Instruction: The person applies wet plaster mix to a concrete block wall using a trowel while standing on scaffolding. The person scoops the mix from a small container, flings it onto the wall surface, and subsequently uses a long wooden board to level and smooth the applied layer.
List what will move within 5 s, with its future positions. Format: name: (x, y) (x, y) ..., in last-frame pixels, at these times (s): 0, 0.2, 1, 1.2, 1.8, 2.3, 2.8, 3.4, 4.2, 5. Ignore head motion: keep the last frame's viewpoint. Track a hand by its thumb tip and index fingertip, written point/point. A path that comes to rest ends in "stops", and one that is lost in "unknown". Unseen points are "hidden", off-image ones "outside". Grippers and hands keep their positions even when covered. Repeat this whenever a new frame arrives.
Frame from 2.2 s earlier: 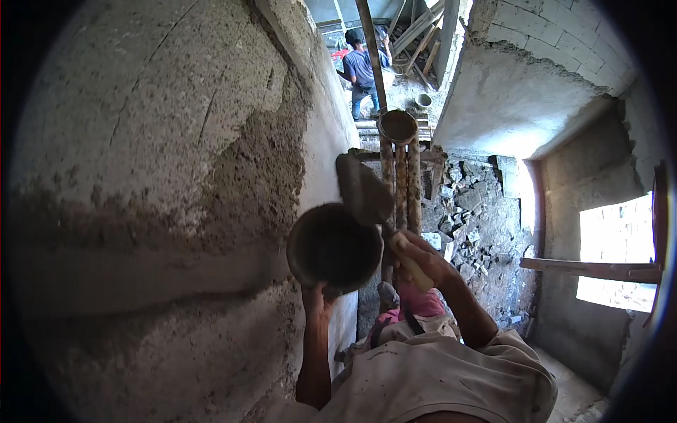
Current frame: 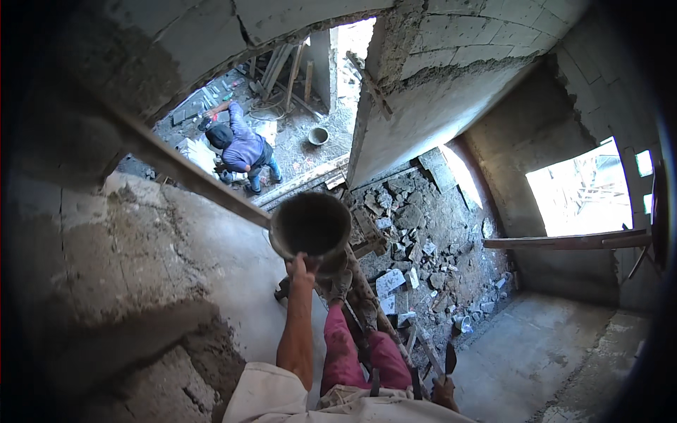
steel trowel with wooden handle: (450, 363) (438, 358) (418, 341) (414, 332) (416, 352) (423, 350) (432, 397) outside outside outside
small black mortar bucket: (311, 228) (295, 138) (342, 105) hidden hidden hidden hidden hidden hidden hidden
small black mortar bucket with wire handle: (330, 264) (330, 264) (330, 264) (330, 264) (330, 264) (316, 270) (298, 301) (351, 298) (440, 337) (473, 410)
left hand: (305, 252)/(297, 251) (284, 151)/(283, 161) (283, 306)/(270, 316) (277, 278)/(270, 279) (315, 257)/(312, 259) (315, 273)/(310, 278) (279, 287)/(279, 295) (338, 288)/(328, 293) (443, 335)/(435, 328) (473, 403)/(475, 402)
right hand: (432, 380)/(438, 375) (418, 380)/(427, 371) (405, 364)/(412, 359) (404, 356)/(407, 350) (405, 375)/(415, 372) (407, 375)/(414, 370) (417, 401)/(415, 403) outside outside outside

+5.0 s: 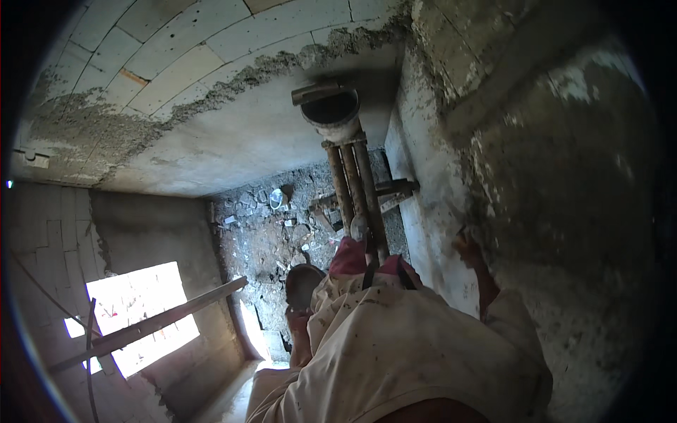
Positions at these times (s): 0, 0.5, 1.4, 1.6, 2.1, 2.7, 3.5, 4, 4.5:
steel trowel with wooden handle: (463, 228) (435, 218) (408, 204) (409, 200) (407, 202) (403, 201) (405, 200) (404, 199) (367, 149)
small black mortar bucket with wire handle: (305, 287) (301, 202) (350, 152) stops
white plastic water scoop: hidden hidden hidden hidden hidden (329, 126) (329, 131) (317, 112) hidden
left hand: (308, 311)/(304, 305) (291, 201)/(293, 202) (303, 163)/(300, 159) (310, 127)/(309, 123) (316, 117)/(313, 116) (325, 126)/(330, 119) (321, 131)/(323, 123) (313, 115)/(307, 110) (324, 161)/(310, 160)
right hand: (453, 244)/(459, 236) (436, 243)/(439, 237) (395, 218)/(402, 218) (395, 214)/(401, 214) (392, 217)/(399, 217) (389, 212)/(397, 210) (391, 216)/(396, 215) (390, 216)/(397, 215) (374, 165)/(371, 153)

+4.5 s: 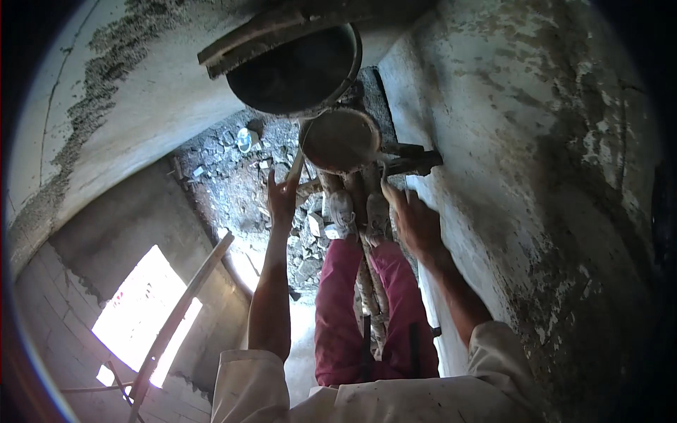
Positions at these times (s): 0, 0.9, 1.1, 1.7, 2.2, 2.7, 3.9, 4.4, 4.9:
steel trowel with wooden handle: (383, 172) (357, 129) (342, 142) (346, 156) (339, 128) (360, 152) (332, 129) (352, 158) (328, 139)
left hand: (296, 179)/(271, 170) (294, 144)/(305, 143) (294, 151)/(302, 148) (294, 153)/(305, 150) (297, 152)/(310, 148) (294, 154)/(307, 148) stops
right hand: (398, 214)/(393, 188) (350, 121)/(355, 122) (350, 125)/(358, 128) (361, 152)/(369, 152) (344, 113)/(350, 116) (371, 139)/(381, 138) (325, 115)/(334, 117) (370, 151)/(379, 153) (339, 130)/(345, 134)

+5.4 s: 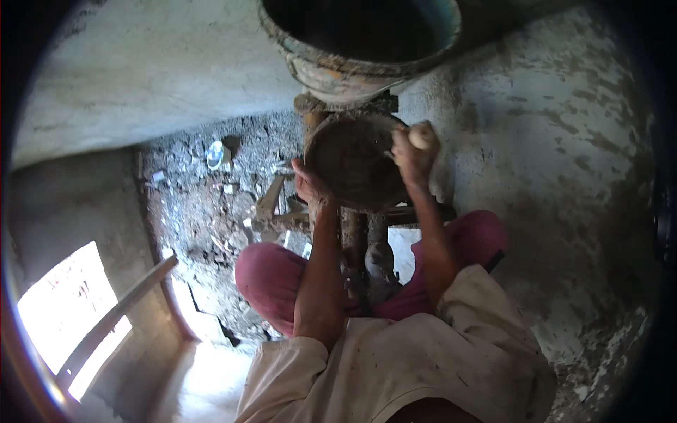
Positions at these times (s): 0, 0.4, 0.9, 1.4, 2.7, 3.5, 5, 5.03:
steel trowel with wooden handle: (394, 151) (381, 165) (367, 140) (393, 158) (370, 166) (397, 180) outside outside
small black mortar bucket with wire handle: (359, 161) (359, 162) (353, 165) (360, 163) (360, 161) (360, 161) outside outside
left hand: (295, 161)/(308, 161) (290, 155)/(300, 158) (288, 158)/(302, 161) (293, 164)/(304, 164) (294, 163)/(306, 164) (293, 162)/(303, 169) outside outside
right hand: (399, 131)/(407, 135) (385, 164)/(397, 168) (384, 112)/(395, 116) (428, 149)/(444, 145) (372, 161)/(385, 164) (410, 206)/(413, 187) (604, 108)/(567, 56) (611, 129)/(571, 67)

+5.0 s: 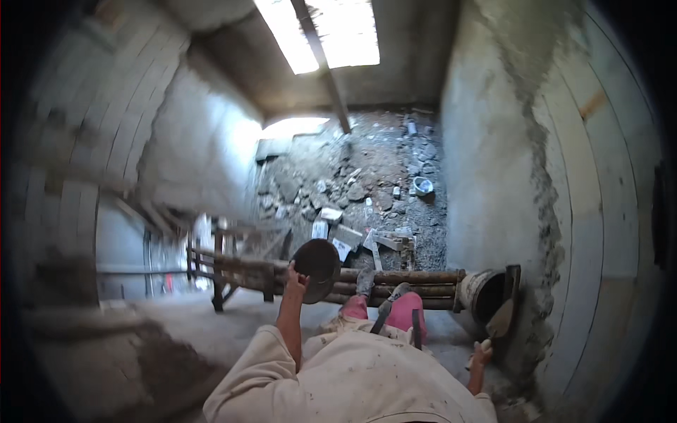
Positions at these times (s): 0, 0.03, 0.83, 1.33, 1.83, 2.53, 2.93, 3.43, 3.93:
steel trowel with wooden handle: (497, 325) (496, 320) (292, 317) (271, 332) (267, 336) (206, 340) (212, 352) (154, 316) hidden
small black mortar bucket with wire handle: (315, 270) (317, 274) (268, 343) (236, 360) (209, 364) (175, 359) (195, 366) (208, 360) (195, 343)
left hand: (291, 262)/(295, 271) (292, 265)/(296, 273) (254, 343)/(266, 354) (232, 351)/(245, 360) (200, 347)/(212, 355) (173, 367)/(184, 364) (192, 380)/(201, 375) (207, 381)/(214, 377) (197, 371)/(198, 366)
right hand: (478, 340)/(484, 343) (476, 337)/(482, 340) (307, 313)/(300, 308) (271, 324)/(269, 320) (265, 328)/(267, 322) (206, 329)/(207, 325) (209, 336)/(216, 333) (159, 313)/(164, 314) (136, 327)/(133, 320)

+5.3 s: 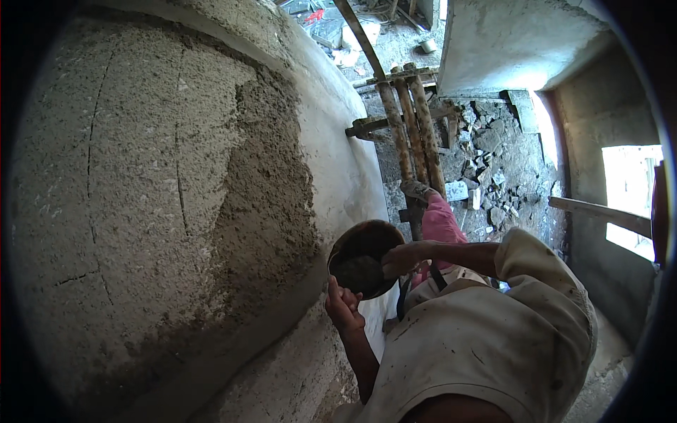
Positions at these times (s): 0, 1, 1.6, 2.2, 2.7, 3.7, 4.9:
steel trowel with wooden handle: (362, 274) (229, 107) (353, 220) (280, 105) (264, 131) hidden (373, 273)
small black mortar bucket with wire handle: (366, 259) (348, 253) (361, 268) (358, 256) (363, 266) (349, 277) (357, 279)
left hand: (327, 279)/(338, 297) (310, 283)/(330, 295) (325, 287)/(340, 301) (332, 295)/(345, 305) (331, 300)/(344, 312) (317, 305)/(331, 316) (336, 286)/(346, 303)
right hand: (389, 275)/(390, 272) (243, 148)/(252, 129) (383, 239)/(381, 226) (281, 134)/(291, 128) (270, 157)/(272, 159) (291, 219)/(290, 195) (392, 274)/(401, 273)

